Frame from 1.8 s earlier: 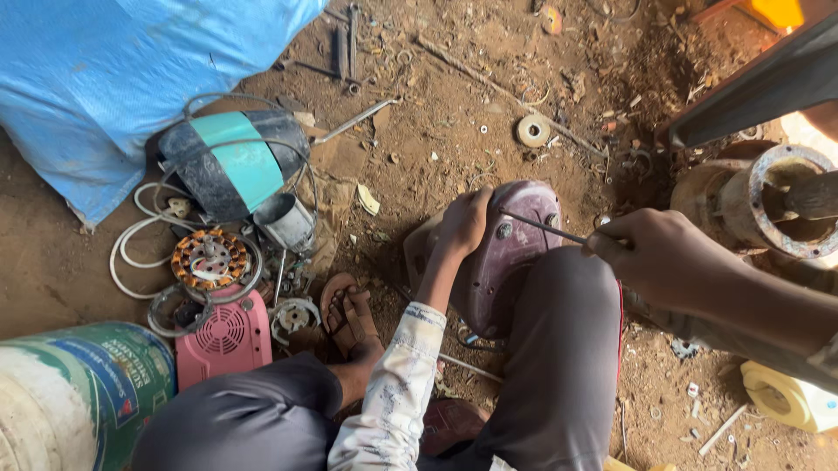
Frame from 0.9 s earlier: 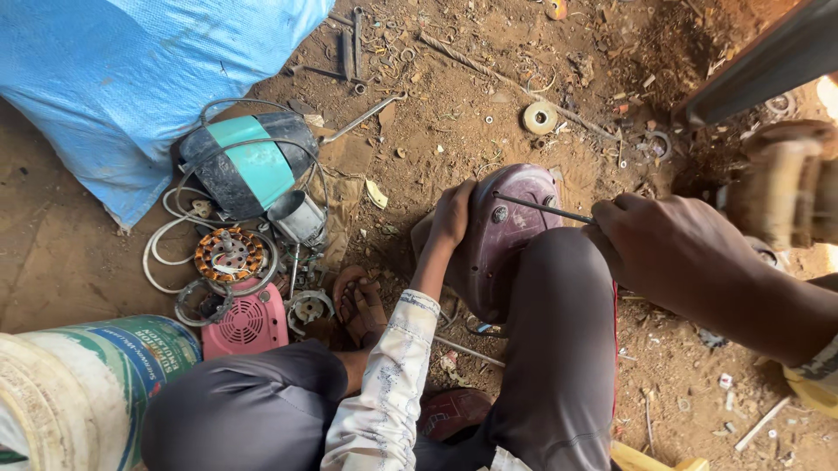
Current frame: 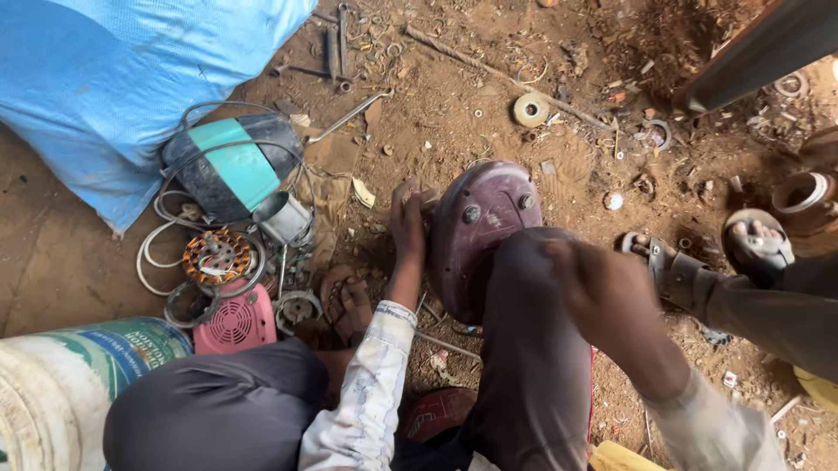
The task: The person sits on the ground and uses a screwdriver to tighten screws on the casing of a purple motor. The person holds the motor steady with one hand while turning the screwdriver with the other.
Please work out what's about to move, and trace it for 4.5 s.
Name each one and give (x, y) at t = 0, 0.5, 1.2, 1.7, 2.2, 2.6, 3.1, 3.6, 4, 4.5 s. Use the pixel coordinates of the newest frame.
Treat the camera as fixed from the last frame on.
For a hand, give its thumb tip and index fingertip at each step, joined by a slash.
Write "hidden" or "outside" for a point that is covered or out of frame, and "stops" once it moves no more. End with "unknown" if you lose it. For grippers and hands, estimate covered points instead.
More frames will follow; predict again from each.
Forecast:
purple motor casing: (479, 238) (485, 225) (486, 219) (485, 225) (485, 225) (484, 231) (481, 234) (479, 237) stops
black-handled screwdriver: (560, 255) (701, 207) (590, 205) (577, 230) (574, 219) (570, 223) (554, 222) (551, 218) (544, 224) (536, 223)
left hand: (414, 195)/(415, 181) (420, 192)/(422, 190) (420, 177)/(427, 174) (466, 172)/(478, 142) (442, 153)/(455, 150) (424, 168)/(452, 167) (434, 170)/(465, 175) (436, 169)/(462, 173) (449, 174)/(469, 171) (450, 176)/(474, 174)
right hand: (562, 256)/(565, 268) (603, 225)/(599, 258) (619, 235)/(621, 261) (598, 255)/(613, 246) (592, 239)/(596, 226) (580, 241)/(591, 220) (564, 245)/(576, 236) (558, 241)/(573, 243) (557, 229)/(538, 231) (549, 229)/(545, 242)

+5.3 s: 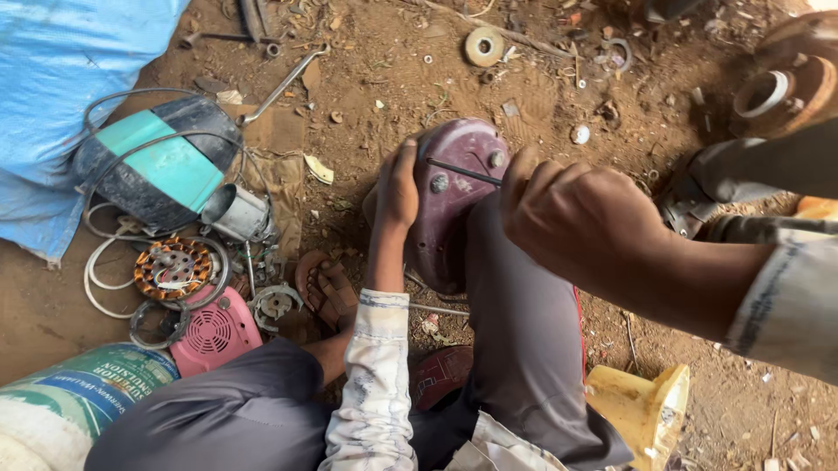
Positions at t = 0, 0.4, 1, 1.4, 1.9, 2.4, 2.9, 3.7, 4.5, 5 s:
purple motor casing: (448, 203) (446, 203) (446, 202) (445, 202) (452, 203) (457, 209) (454, 198) (446, 187) stops
black-handled screwdriver: (498, 182) (491, 187) (490, 184) (474, 180) (494, 179) (484, 172) (485, 145) (472, 133) (482, 120) (481, 122)
left hand: (409, 140)/(433, 133) (401, 139)/(433, 129) (399, 142)/(427, 132) (396, 139)/(424, 132) (461, 192)/(419, 127) (452, 187)/(425, 130) (452, 170)/(418, 111) (433, 177)/(389, 153) (433, 176)/(385, 147) (429, 174)/(382, 145)
right hand: (538, 187)/(545, 153) (527, 206)/(524, 181) (540, 204)/(545, 186) (536, 195)/(536, 187) (533, 198)/(561, 201) (512, 178)/(519, 156) (500, 142)/(553, 161) (510, 145)/(546, 156) (491, 122)/(528, 117) (492, 135)/(525, 126)

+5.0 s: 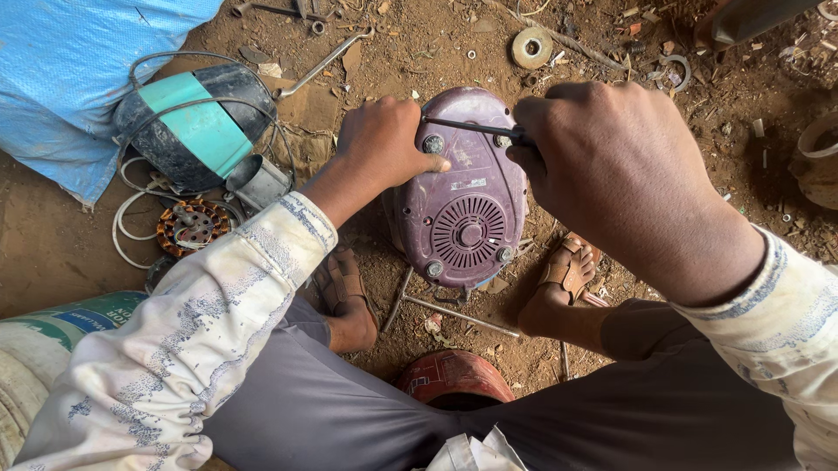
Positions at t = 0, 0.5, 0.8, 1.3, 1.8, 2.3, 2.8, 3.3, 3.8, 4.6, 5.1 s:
black-handled screwdriver: (504, 131) (498, 131) (499, 133) (496, 124) (493, 132) (491, 134) (486, 127) (497, 124) (496, 134) (476, 139) (486, 142)
right hand: (513, 146)/(549, 142) (506, 131)/(542, 125) (502, 140)/(562, 149) (507, 128)/(565, 147) (500, 137)/(563, 148) (497, 133)/(559, 158) (498, 127)/(519, 102) (516, 109)/(541, 103) (506, 136)/(527, 122) (502, 143)/(564, 169) (501, 135)/(532, 116)

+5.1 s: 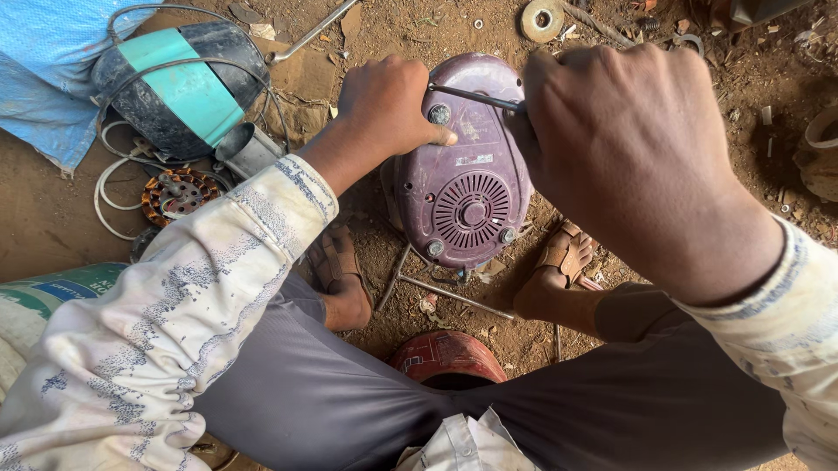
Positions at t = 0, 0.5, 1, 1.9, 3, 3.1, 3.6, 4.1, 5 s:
purple motor casing: (466, 162) (466, 161) (464, 159) (463, 156) (468, 156) (467, 156) (468, 159) (464, 144) (459, 147)
black-handled screwdriver: (505, 105) (500, 98) (507, 93) (550, 74) (559, 75) (554, 73) (553, 86) (491, 87) (525, 70)
left hand: (451, 144)/(412, 96) (452, 145)/(415, 96) (451, 142)/(413, 91) (452, 136)/(415, 84) (454, 140)/(420, 83) (455, 141)/(420, 84) (458, 143)/(424, 86) (462, 100)/(422, 64) (456, 99)/(409, 77)
right hand: (523, 97)/(557, 77) (527, 94)/(603, 124) (528, 83)/(587, 99) (571, 72)/(597, 61) (570, 91)/(607, 61) (567, 95)/(605, 68) (566, 105)/(593, 84) (527, 98)/(562, 114) (551, 82)/(550, 56)

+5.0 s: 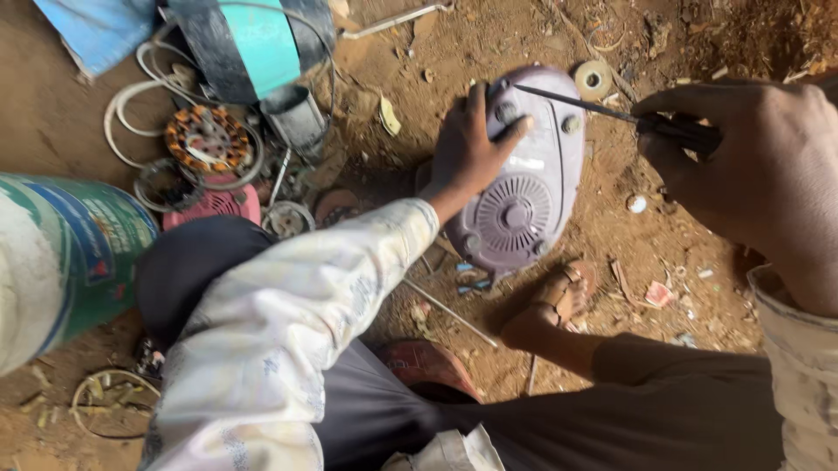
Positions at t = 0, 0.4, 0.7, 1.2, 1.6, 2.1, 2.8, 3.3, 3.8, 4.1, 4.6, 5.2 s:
purple motor casing: (516, 171) (519, 177) (518, 182) (512, 165) (507, 165) (508, 164) (506, 157) (511, 173) (511, 175) (510, 179) (514, 182) (513, 190)
black-handled screwdriver: (628, 119) (629, 116) (617, 79) (584, 50) (572, 62) (560, 92) (659, 133) (687, 166) (691, 172) (683, 174) (683, 160) (697, 174)
left hand: (528, 126)/(487, 92) (538, 132)/(498, 101) (543, 153)/(506, 101) (528, 124)/(498, 97) (523, 122)/(487, 87) (519, 114)/(486, 91) (515, 125)/(476, 82) (532, 145)/(516, 95) (533, 152)/(520, 89) (531, 156)/(516, 92) (536, 159)/(525, 99) (574, 153)/(590, 137)
right hand: (652, 139)/(658, 114) (660, 138)/(654, 114) (671, 93)/(665, 86) (616, 61)/(603, 47) (582, 56)/(589, 61) (571, 96)/(592, 130) (664, 150)/(679, 143) (701, 181)/(713, 183) (707, 187)/(708, 187) (699, 186)/(701, 189) (719, 169)/(724, 199) (714, 181)/(734, 215)

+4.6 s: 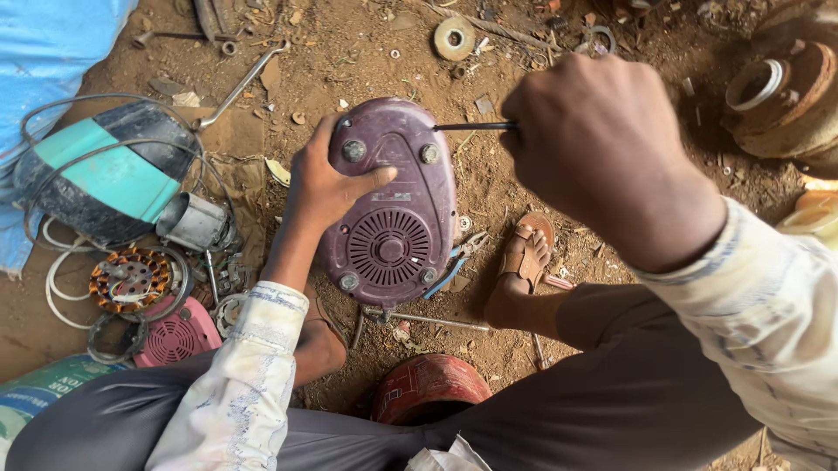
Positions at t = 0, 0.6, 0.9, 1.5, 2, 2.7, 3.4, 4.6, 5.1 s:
black-handled screwdriver: (500, 126) (513, 138) (514, 138) (499, 141) (492, 140) (481, 142) (522, 144) (514, 163) (498, 154)
left hand: (394, 172)/(358, 120) (431, 145)/(439, 122) (431, 149)/(436, 118) (433, 147)/(435, 119) (447, 142)/(443, 130) (467, 164)/(443, 112) (475, 160)/(443, 110) (487, 169)/(464, 128) (483, 165)/(468, 129)
right hand: (535, 118)/(555, 145) (530, 138)/(567, 159) (534, 137)/(570, 158) (519, 152)/(562, 171) (536, 161)/(553, 174) (517, 147)/(545, 168) (545, 126)/(541, 152) (554, 188)/(584, 206) (545, 170)/(567, 182)

